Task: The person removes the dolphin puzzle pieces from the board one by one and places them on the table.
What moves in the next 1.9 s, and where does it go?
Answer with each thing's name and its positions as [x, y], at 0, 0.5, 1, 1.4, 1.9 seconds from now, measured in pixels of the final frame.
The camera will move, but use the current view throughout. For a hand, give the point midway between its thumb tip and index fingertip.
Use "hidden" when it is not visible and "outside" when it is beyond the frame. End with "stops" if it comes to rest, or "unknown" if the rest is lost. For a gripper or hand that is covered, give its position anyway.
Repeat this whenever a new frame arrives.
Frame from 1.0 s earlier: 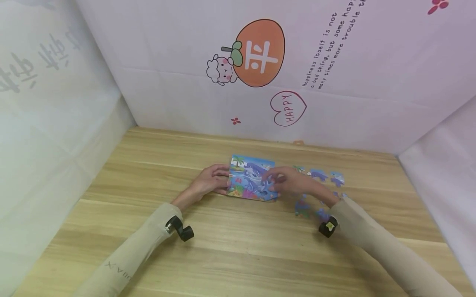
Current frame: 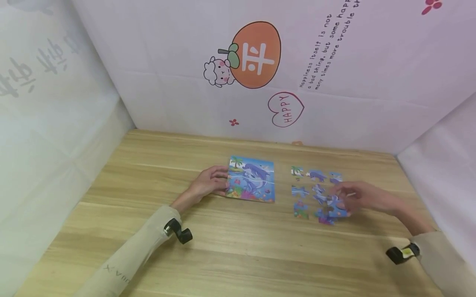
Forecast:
blue dolphin puzzle piece: [338, 208] [354, 220] stops
right hand: [341, 198] [359, 215] [359, 219] stops

